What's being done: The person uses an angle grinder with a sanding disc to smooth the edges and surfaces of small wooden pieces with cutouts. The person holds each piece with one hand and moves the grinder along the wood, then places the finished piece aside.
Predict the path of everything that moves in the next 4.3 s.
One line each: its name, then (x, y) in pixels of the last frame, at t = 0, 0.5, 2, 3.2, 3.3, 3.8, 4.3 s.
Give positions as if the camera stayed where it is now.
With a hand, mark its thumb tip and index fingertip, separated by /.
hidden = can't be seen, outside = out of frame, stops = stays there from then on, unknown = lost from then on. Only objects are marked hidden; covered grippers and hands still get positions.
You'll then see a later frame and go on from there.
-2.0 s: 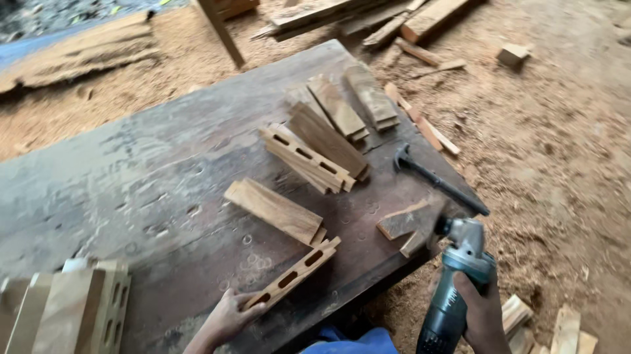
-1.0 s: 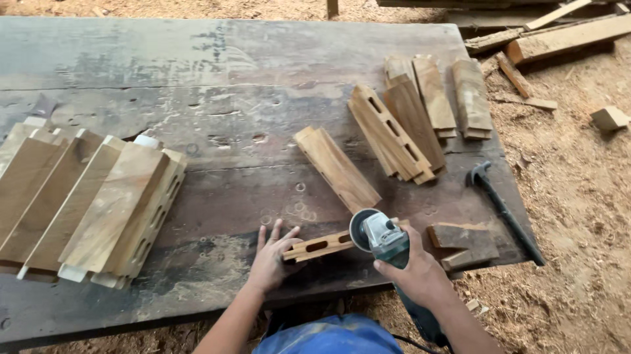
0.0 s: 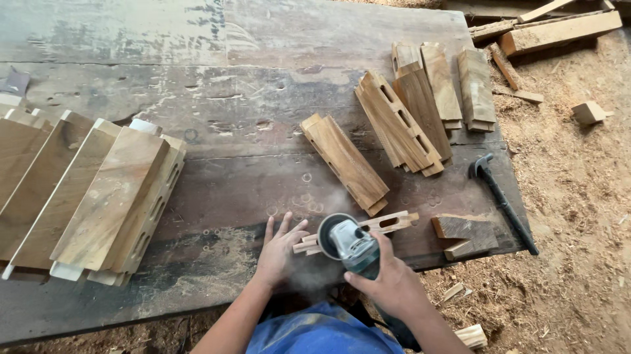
teal angle grinder with sanding disc: (365, 261) (411, 258) (349, 263) (359, 277) (372, 275) (499, 262) (368, 269)
wooden piece with slots and tenons: (363, 230) (344, 239) (359, 234) (361, 236) (363, 238) (355, 250) (343, 228)
left hand: (301, 251)/(307, 234) (304, 260)/(307, 237) (316, 267)/(315, 231) (300, 255)/(310, 236) (299, 256)/(309, 237) (305, 264)/(313, 241) (313, 272)/(306, 254)
right hand: (348, 276)/(373, 228) (391, 267)/(422, 233) (338, 283)/(364, 233) (352, 301)/(365, 242) (364, 296)/(376, 239) (475, 263)/(513, 236) (356, 295)/(368, 232)

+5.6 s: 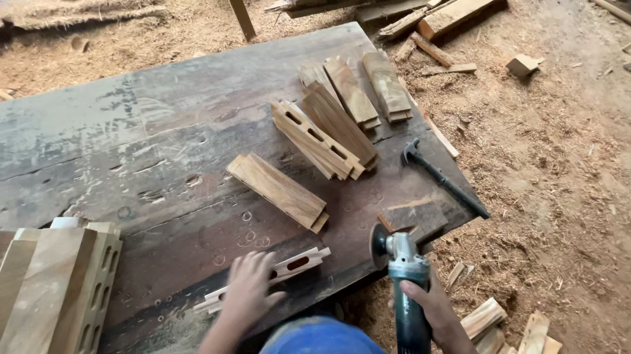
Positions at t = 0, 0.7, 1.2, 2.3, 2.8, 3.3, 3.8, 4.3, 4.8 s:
teal angle grinder with sanding disc: (409, 283) (353, 273) (351, 272) (360, 266) (352, 268) (365, 266) (354, 269) (373, 276) (359, 275)
wooden piece with slots and tenons: (268, 277) (253, 283) (253, 280) (255, 279) (255, 281) (257, 280) (256, 282) (263, 293) (264, 292)
left hand: (281, 298)/(270, 251) (300, 283)/(284, 261) (298, 281)/(285, 260) (300, 280)/(285, 260) (299, 281)/(285, 260) (299, 281)/(284, 261) (300, 282)/(285, 262) (292, 278)/(290, 247) (295, 276)/(290, 245)
right hand: (403, 283)/(404, 267) (337, 289)/(366, 247) (335, 286)/(362, 244) (343, 282)/(373, 241) (336, 283)/(361, 240) (347, 281)/(378, 243) (339, 283)/(365, 242) (355, 293)/(385, 249) (343, 292)/(366, 245)

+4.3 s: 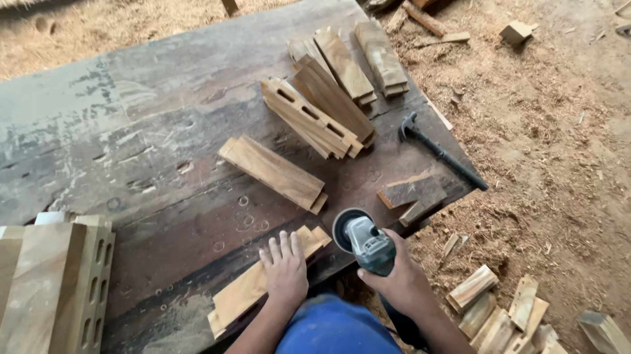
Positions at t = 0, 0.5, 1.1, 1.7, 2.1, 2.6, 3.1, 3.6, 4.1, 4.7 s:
teal angle grinder with sanding disc: (378, 257) (363, 257) (365, 254) (369, 253) (382, 248) (380, 266) (367, 258) (397, 273) (351, 242) (362, 260)
left hand: (295, 262)/(292, 231) (298, 260)/(291, 229) (297, 262)/(291, 230) (296, 263)/(292, 230) (298, 262)/(295, 231) (308, 275)/(288, 232) stops
right hand: (360, 275)/(389, 230) (348, 274)/(369, 226) (351, 274)/(372, 225) (355, 272)/(375, 226) (366, 264)/(390, 223) (383, 248)/(362, 261) (365, 238)/(348, 252) (396, 265)/(379, 259) (340, 256)/(360, 214) (353, 278)/(369, 232)

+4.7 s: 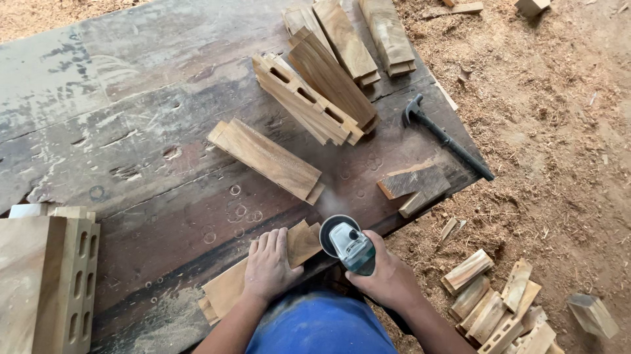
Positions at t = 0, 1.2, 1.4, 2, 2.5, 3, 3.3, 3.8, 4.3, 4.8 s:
teal angle grinder with sanding disc: (359, 258) (350, 248) (352, 255) (366, 258) (356, 249) (377, 265) (394, 262) (365, 249) (359, 245) (370, 240)
wooden piece with slots and tenons: (262, 270) (265, 274) (264, 274) (263, 274) (266, 273) (268, 274) (266, 273) (267, 265) (269, 260) (270, 257)
left hand: (301, 267)/(282, 227) (303, 275)/(287, 232) (304, 275)/(287, 232) (303, 274)/(287, 230) (304, 274)/(289, 229) (306, 273)/(288, 228) (304, 273)/(294, 237) (300, 257)/(288, 243) stops
right hand: (348, 277)/(367, 228) (336, 265)/(361, 220) (341, 274)/(365, 227) (350, 271)/(376, 229) (344, 267)/(366, 222) (365, 281)/(390, 239) (377, 276)/(414, 237) (352, 267)/(377, 220) (349, 264)/(370, 216) (358, 257)/(381, 211)

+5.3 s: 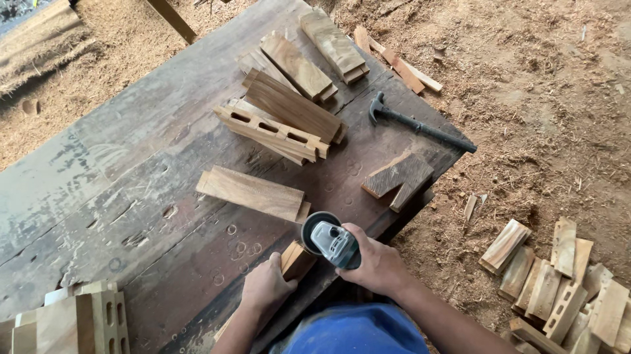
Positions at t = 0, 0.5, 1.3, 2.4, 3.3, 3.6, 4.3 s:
teal angle grinder with sanding disc: (344, 252) (349, 243) (348, 269) (348, 263) (376, 258) (366, 266) (355, 264)
wooden piece with slots and tenons: (264, 289) (264, 289) (268, 307) (269, 304) (267, 300) (257, 299) (255, 297)
left hand: (294, 282)/(279, 265) (294, 285)/(280, 268) (298, 292)/(288, 261) (300, 293)/(290, 261) (295, 284)/(286, 258) (290, 278)/(277, 265) (291, 279)/(276, 265)
right hand: (339, 273)/(347, 224) (343, 267)/(356, 219) (342, 291)/(350, 237) (345, 286)/(352, 230) (364, 265)/(370, 231) (362, 249)/(345, 256) (347, 250)/(333, 260)

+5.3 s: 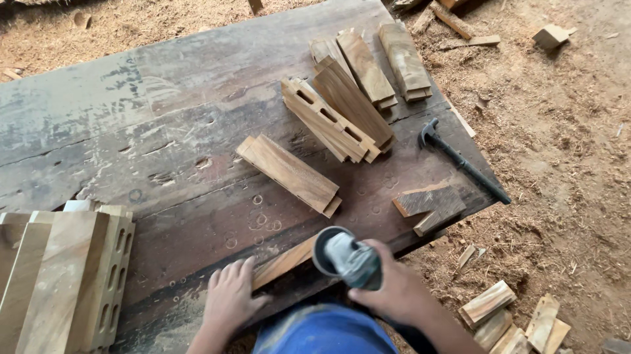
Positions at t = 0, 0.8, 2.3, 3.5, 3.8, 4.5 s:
teal angle grinder with sanding disc: (363, 269) (381, 246) (375, 258) (395, 271) (362, 257) (370, 266)
wooden piece with slots and tenons: (276, 266) (276, 268) (270, 268) (280, 286) stops
left hand: (267, 300)/(254, 258) (235, 295)/(237, 281) (229, 297)/(232, 282) (294, 298)/(297, 248) (314, 294)/(292, 246) (317, 294)/(295, 249)
right hand: (354, 299)/(371, 243) (360, 261)/(388, 217) (375, 241)/(356, 249) (382, 288)/(402, 245) (352, 274)/(374, 231) (362, 285)/(381, 237)

